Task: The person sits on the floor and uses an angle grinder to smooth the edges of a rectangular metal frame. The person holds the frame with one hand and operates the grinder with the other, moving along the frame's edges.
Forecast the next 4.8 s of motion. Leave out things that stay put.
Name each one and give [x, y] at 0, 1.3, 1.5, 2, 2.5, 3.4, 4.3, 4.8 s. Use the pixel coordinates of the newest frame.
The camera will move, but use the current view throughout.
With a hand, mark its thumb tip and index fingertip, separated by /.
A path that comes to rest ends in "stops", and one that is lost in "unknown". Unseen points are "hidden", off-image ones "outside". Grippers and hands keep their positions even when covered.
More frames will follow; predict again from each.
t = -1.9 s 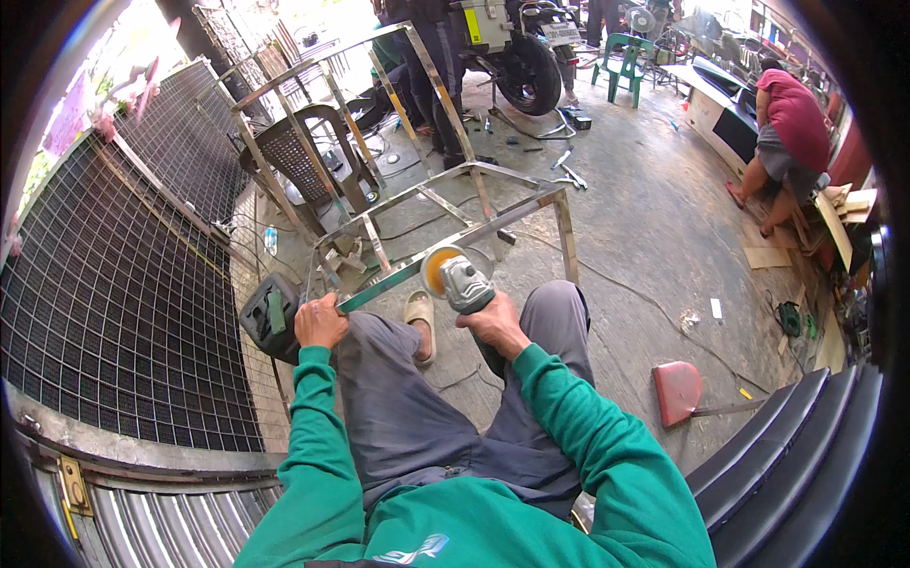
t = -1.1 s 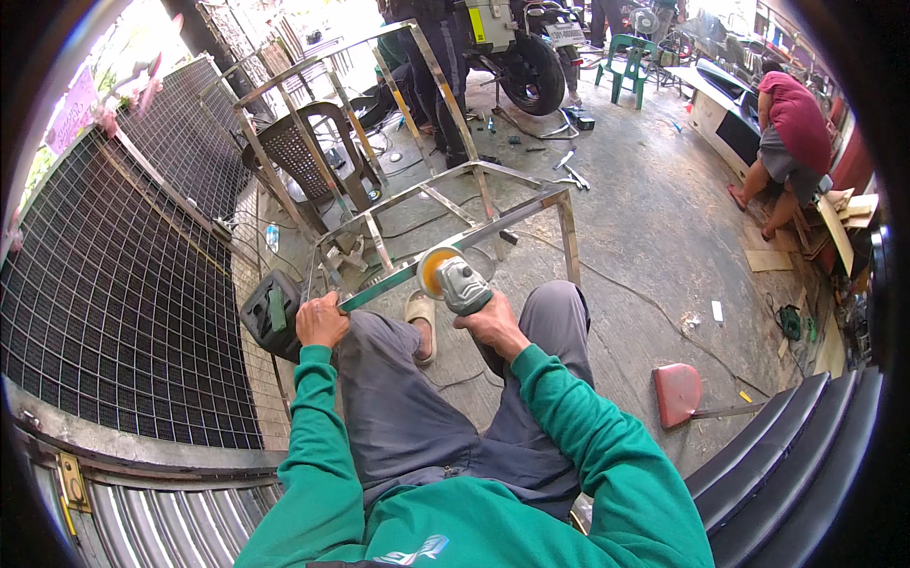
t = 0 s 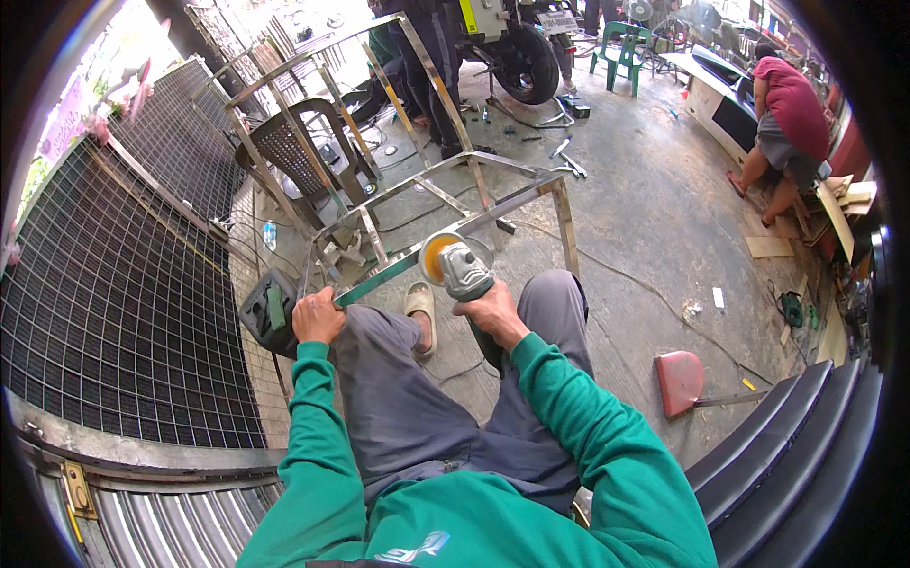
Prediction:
angle grinder with orange disc: [468, 280] [473, 280] [475, 279] [470, 284] [471, 283] [509, 274] [498, 272] [502, 269]
left hand: [335, 303]/[328, 303] [335, 303]/[328, 302] [335, 302]/[327, 302] [335, 303]/[327, 302] [334, 303]/[328, 302] [331, 302]/[326, 300] [326, 309]/[322, 297] [316, 321]/[324, 302]
right hand: [454, 309]/[462, 292] [459, 310]/[466, 294] [459, 311]/[466, 295] [460, 312]/[466, 297] [460, 311]/[467, 296] [488, 295]/[495, 284] [479, 285]/[484, 276] [482, 283]/[485, 270]

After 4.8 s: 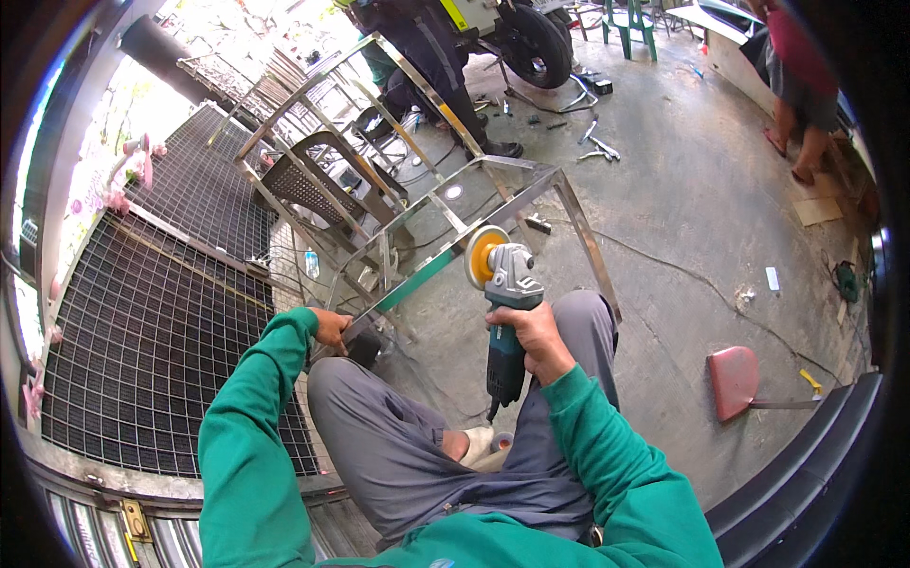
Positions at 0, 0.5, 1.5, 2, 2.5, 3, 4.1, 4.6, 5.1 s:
angle grinder with orange disc: [512, 298] [525, 301] [533, 296] [505, 300] [429, 331] [434, 325] [429, 326] [434, 322] [444, 317]
steel chair frame: [431, 195] [430, 196] [393, 229] [379, 230] [387, 224] stops
left hand: [345, 357]/[353, 336] [340, 356]/[349, 337] [354, 350]/[356, 326] [360, 338]/[350, 310] [344, 382]/[370, 377] [350, 377]/[371, 374] stops
right hand: [490, 317]/[494, 301] [501, 318]/[507, 299] [512, 309]/[518, 297] [486, 319]/[489, 300] [425, 359]/[436, 328] [423, 354]/[437, 326] [421, 357]/[431, 332] [426, 353]/[436, 331] [430, 350]/[440, 323]

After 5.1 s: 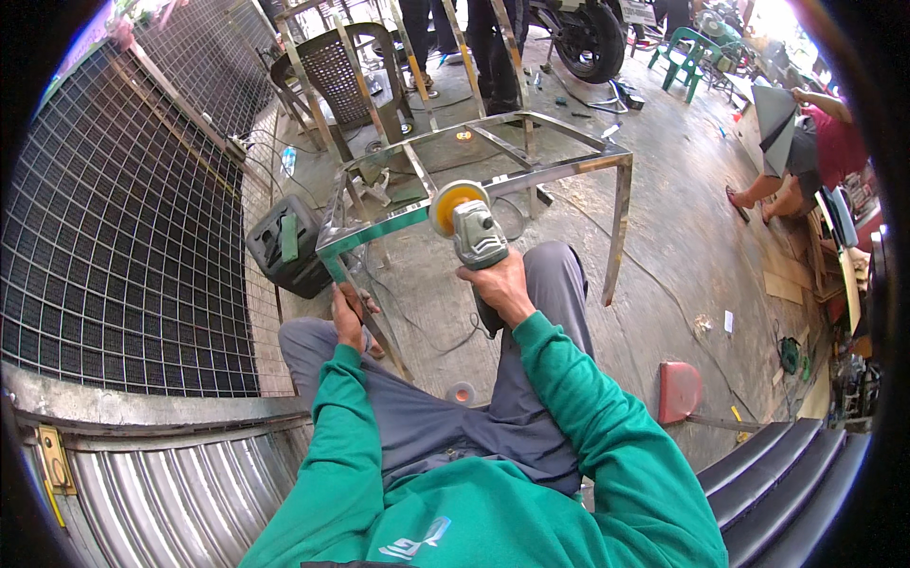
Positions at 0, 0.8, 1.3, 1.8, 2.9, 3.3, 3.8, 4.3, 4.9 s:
angle grinder with orange disc: [481, 244] [481, 247] [504, 257] [530, 278] [528, 288] [531, 285] [547, 274] [542, 276] [553, 274]
steel chair frame: [437, 133] [435, 134] [439, 136] [447, 153] [456, 170] [456, 168] [446, 148] [450, 155] [454, 167]
left hand: [332, 284]/[357, 289] [332, 284]/[355, 289] [350, 308]/[366, 314] [347, 315]/[370, 319] [363, 315]/[386, 334] [360, 311]/[384, 333] [350, 270]/[361, 281] [358, 293]/[371, 305] [394, 316]/[375, 310]
right hand: [457, 274]/[470, 249] [461, 276]/[472, 258] [484, 294]/[490, 264] [512, 316]/[516, 283] [515, 326]/[515, 300] [515, 323]/[518, 295] [525, 309]/[529, 282] [522, 313]/[527, 281] [532, 301]/[537, 276]

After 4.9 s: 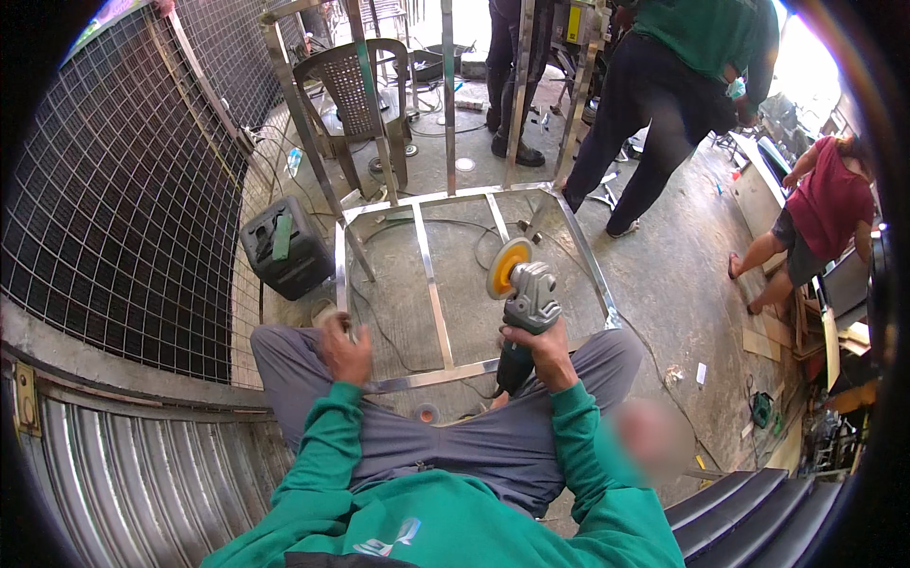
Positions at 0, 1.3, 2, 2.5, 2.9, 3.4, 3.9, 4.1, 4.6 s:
angle grinder with orange disc: [528, 308] [513, 322] [492, 326] [514, 328] [480, 322] [474, 319] [486, 323] [489, 326] [500, 337]
left hand: [372, 329]/[354, 320] [513, 399]/[507, 376] [508, 388]/[489, 359] [512, 397]/[485, 353] [496, 392]/[481, 354] [484, 393]/[477, 361] [493, 397]/[489, 364] [496, 398]/[494, 362] [497, 405]/[500, 370]
right hand: [505, 332]/[512, 309] [502, 342]/[497, 315] [482, 343]/[480, 324] [520, 338]/[497, 317] [472, 362]/[474, 326] [467, 363]/[473, 326] [476, 367]/[485, 330] [471, 382]/[486, 335] [476, 385]/[491, 347]

